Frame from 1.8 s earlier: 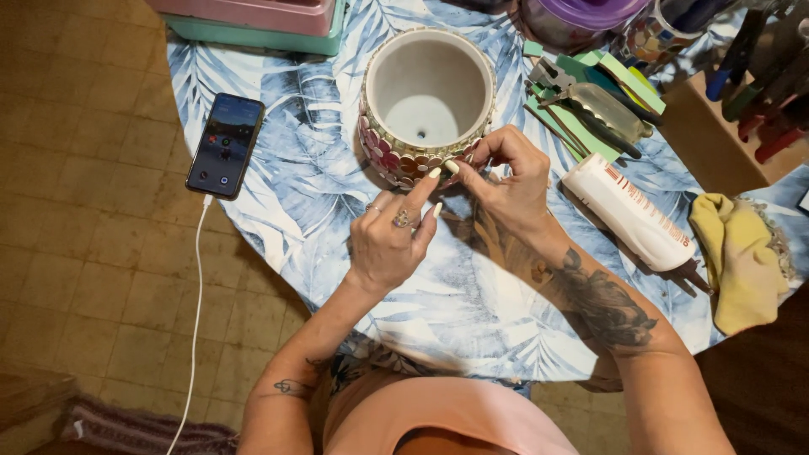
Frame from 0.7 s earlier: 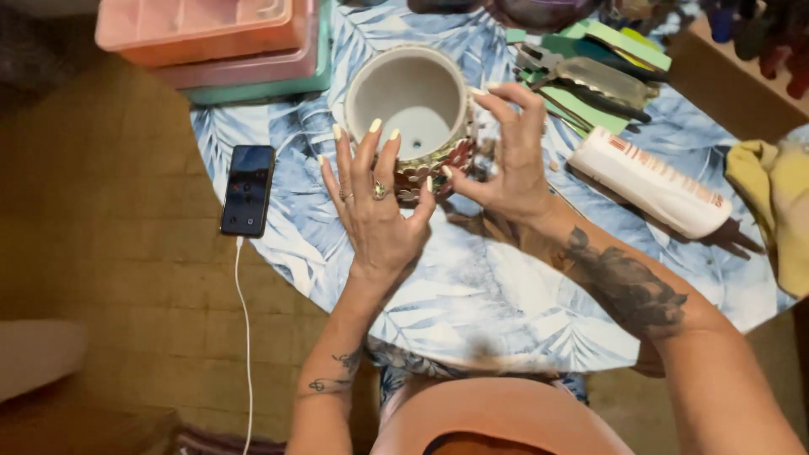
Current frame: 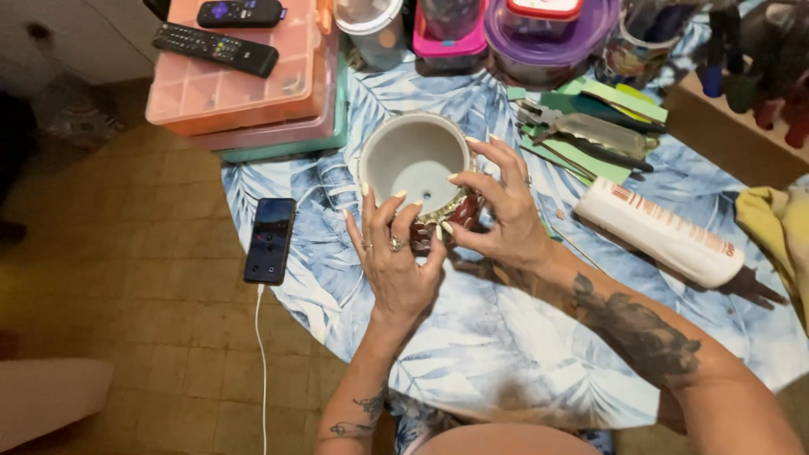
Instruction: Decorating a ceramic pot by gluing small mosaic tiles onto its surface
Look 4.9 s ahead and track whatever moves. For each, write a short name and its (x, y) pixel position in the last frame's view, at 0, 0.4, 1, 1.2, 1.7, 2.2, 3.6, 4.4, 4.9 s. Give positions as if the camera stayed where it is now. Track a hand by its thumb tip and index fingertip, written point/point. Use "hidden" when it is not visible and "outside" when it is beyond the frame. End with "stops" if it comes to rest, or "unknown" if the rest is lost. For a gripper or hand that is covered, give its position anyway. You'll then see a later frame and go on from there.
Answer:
small dark green mosaic tile: hidden hidden hidden hidden hidden hidden hidden (546, 264) (502, 284)
left hand: (436, 233)/(420, 208) (435, 234)/(420, 211) (435, 236)/(420, 213) (435, 236)/(420, 213) (436, 236)/(419, 213) (435, 235)/(421, 212) (436, 235)/(417, 209) (364, 285)/(357, 308) (431, 263)/(404, 258)
right hand: (444, 225)/(453, 179) (443, 223)/(451, 180) (444, 222)/(452, 182) (444, 221)/(452, 182) (442, 223)/(452, 181) (444, 223)/(452, 182) (457, 224)/(466, 171) (549, 261)/(552, 265) (507, 287)/(510, 286)

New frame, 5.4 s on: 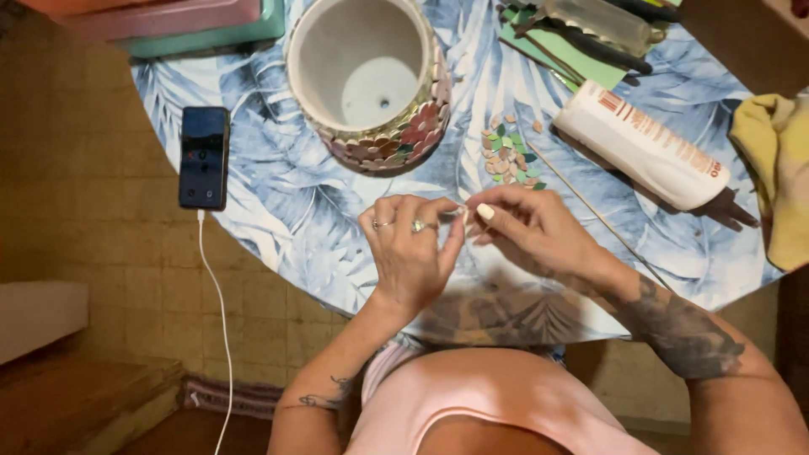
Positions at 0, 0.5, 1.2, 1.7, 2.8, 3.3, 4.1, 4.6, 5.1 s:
white glue bottle: (643, 147) (643, 147) (637, 149) (741, 118) (710, 166) (705, 175) (705, 180) (712, 178) (637, 146)
small dark green mosaic tile: (464, 207) (484, 202) (475, 205) (479, 207) (478, 209) (479, 209) (478, 210) (477, 210) (472, 203)
left hand: (459, 218)/(448, 213) (479, 211)/(476, 199) (470, 213)/(469, 205) (472, 214)/(474, 205) (475, 213)/(468, 208) (475, 213)/(468, 209) (473, 212)/(470, 206) (473, 214)/(468, 209) (465, 215)/(486, 208)
right hand: (480, 210)/(467, 214) (484, 206)/(472, 212) (610, 194)/(657, 128) (663, 190)/(708, 85) (610, 210)/(703, 132) (607, 212)/(678, 143) (617, 212)/(669, 152) (724, 179)/(701, 147) (605, 183)/(642, 108)

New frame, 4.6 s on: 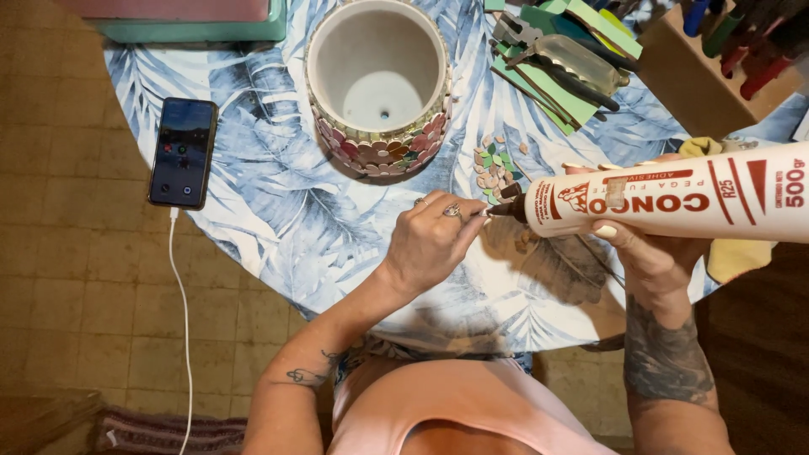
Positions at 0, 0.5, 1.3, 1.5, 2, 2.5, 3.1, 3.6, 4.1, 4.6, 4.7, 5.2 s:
white glue bottle: (676, 196) (612, 167) (607, 174) stops
small dark green mosaic tile: (487, 211) (482, 205) (471, 188) (472, 187) (473, 182) (435, 160) (397, 156) (387, 159) (389, 162) (428, 149) stops
left hand: (482, 215)/(478, 209) (475, 215)/(492, 210) (451, 192)/(471, 176) (454, 190)/(477, 173) (453, 187)/(464, 186) (412, 194)/(444, 188) (385, 212)/(382, 187) (386, 201)/(382, 179) (385, 199)/(381, 177) (384, 185)/(380, 152) (387, 172)/(376, 132) (406, 150)/(388, 125)
right hand: (696, 192)/(677, 165) (595, 193)/(626, 132) (482, 193)/(481, 192) (481, 192)/(483, 190) (476, 179)/(482, 185) (436, 159)/(444, 157) (409, 148)/(408, 150) (403, 155)/(406, 151) (417, 146)/(409, 151) (436, 151)/(428, 122) (433, 146)/(440, 99) (416, 136)/(429, 100)

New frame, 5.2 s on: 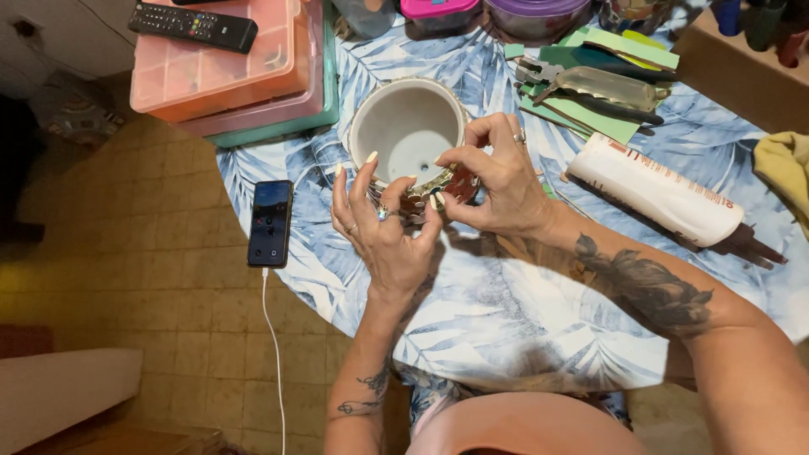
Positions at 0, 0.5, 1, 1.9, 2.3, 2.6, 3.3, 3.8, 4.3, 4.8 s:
left hand: (431, 201)/(411, 184) (429, 199)/(411, 184) (429, 200)/(411, 185) (506, 331)/(511, 322) (498, 336)/(505, 311) (469, 293)/(476, 261) (459, 269)/(428, 294) (456, 265)/(445, 274) (429, 252)/(428, 252) (428, 249)/(418, 274)
right hand: (437, 190)/(442, 159) (438, 187)/(441, 162) (440, 188)/(442, 162) (462, 315)/(435, 246) (489, 294)/(454, 246) (505, 234)/(486, 194) (432, 193)/(431, 175) (429, 192)/(433, 178) (450, 193)/(446, 158) (470, 211)/(479, 209)

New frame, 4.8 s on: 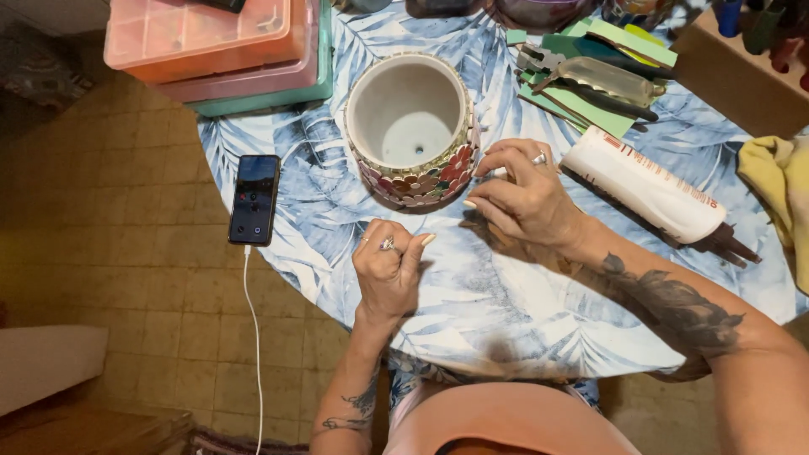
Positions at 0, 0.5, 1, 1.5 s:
left hand: (427, 231)/(414, 257) (316, 167)/(309, 115) (330, 147)/(345, 94) (329, 145)/(346, 97)
right hand: (470, 195)/(478, 194) (492, 73)/(461, 51) (468, 74)/(416, 69) (468, 77)/(420, 69)

